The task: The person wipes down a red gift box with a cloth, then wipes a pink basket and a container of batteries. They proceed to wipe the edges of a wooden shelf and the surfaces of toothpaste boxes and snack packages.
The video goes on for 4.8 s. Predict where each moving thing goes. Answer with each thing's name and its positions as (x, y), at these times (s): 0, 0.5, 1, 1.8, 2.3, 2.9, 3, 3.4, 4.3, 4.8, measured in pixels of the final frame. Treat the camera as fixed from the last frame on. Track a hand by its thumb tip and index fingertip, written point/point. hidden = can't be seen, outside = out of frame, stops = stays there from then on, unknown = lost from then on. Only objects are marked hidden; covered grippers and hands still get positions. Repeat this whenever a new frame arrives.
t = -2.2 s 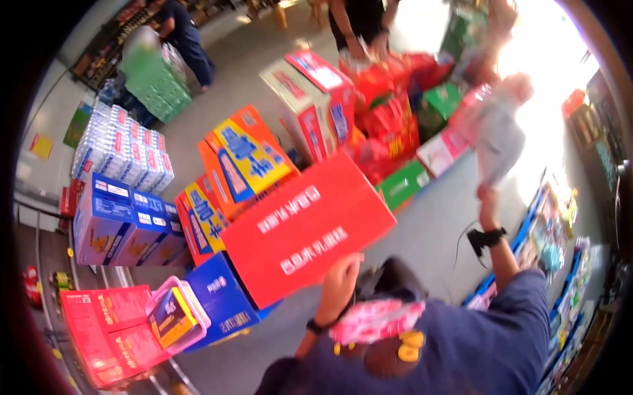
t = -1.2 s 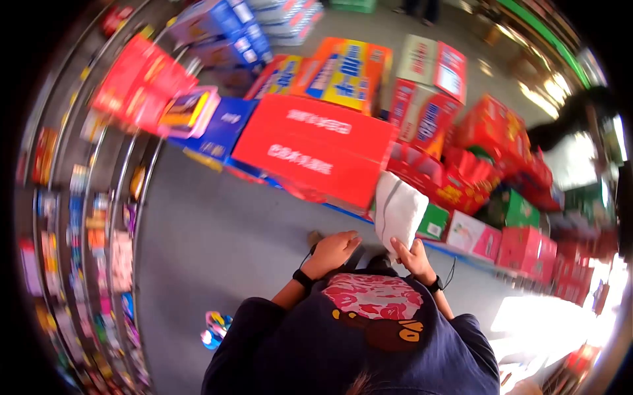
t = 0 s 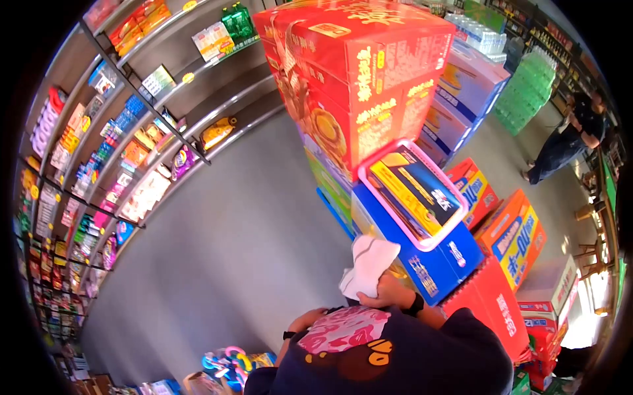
white cloth with gray stripe: (368, 265) (306, 191) (303, 171) (286, 110) (333, 25) (301, 163) (299, 154) (296, 166) (332, 139) (323, 142)
left hand: (334, 306)/(336, 301) (294, 181)/(299, 185) (296, 156)/(296, 151) (266, 100)/(268, 88) (322, 34)/(319, 23) (311, 176)/(318, 168) (307, 161)/(313, 156) (302, 185)/(314, 173) (306, 138)/(319, 130) (300, 127)/(312, 121)
right hand: (361, 288)/(358, 274) (306, 214)/(316, 212) (306, 201)/(324, 187) (342, 153)/(353, 138) (354, 52)/(359, 40) (318, 184)/(322, 178) (308, 181)/(312, 178) (320, 169)/(324, 177) (361, 134)/(365, 127) (356, 152)/(365, 144)

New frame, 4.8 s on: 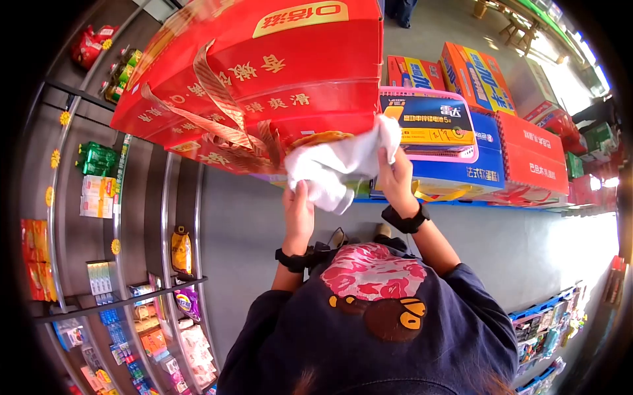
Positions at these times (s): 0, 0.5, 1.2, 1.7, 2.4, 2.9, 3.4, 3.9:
white cloth with gray stripe: (339, 166) (350, 162) (464, 167) (415, 172) (299, 181) (235, 291) (183, 342) (130, 351)
left hand: (299, 176)/(299, 158) (346, 183)/(345, 177) (421, 177)/(434, 163) (389, 187)/(393, 172) (278, 196)/(273, 185) (230, 298)/(234, 294) (191, 359)/(190, 354) (138, 367)/(136, 366)
right hand: (379, 144)/(379, 129) (382, 169)/(377, 155) (491, 179)/(492, 174) (414, 184)/(421, 172) (308, 178)/(312, 159) (222, 284)/(225, 281) (171, 324)/(173, 320) (120, 335)/(119, 333)

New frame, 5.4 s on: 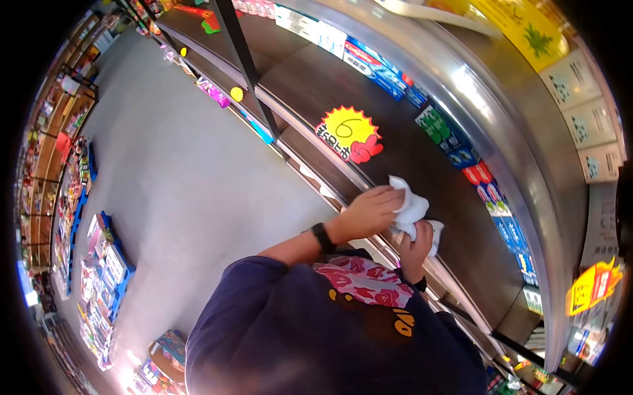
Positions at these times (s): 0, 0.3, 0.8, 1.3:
white cloth with gray stripe: (413, 213) (347, 156) (276, 99) (286, 117)
left hand: (382, 215)/(388, 205) (315, 158)/(322, 147) (260, 103)/(264, 94) (253, 127)/(256, 118)
right hand: (405, 229)/(411, 214) (346, 176)/(345, 156) (279, 112)/(277, 99) (291, 136)/(289, 115)

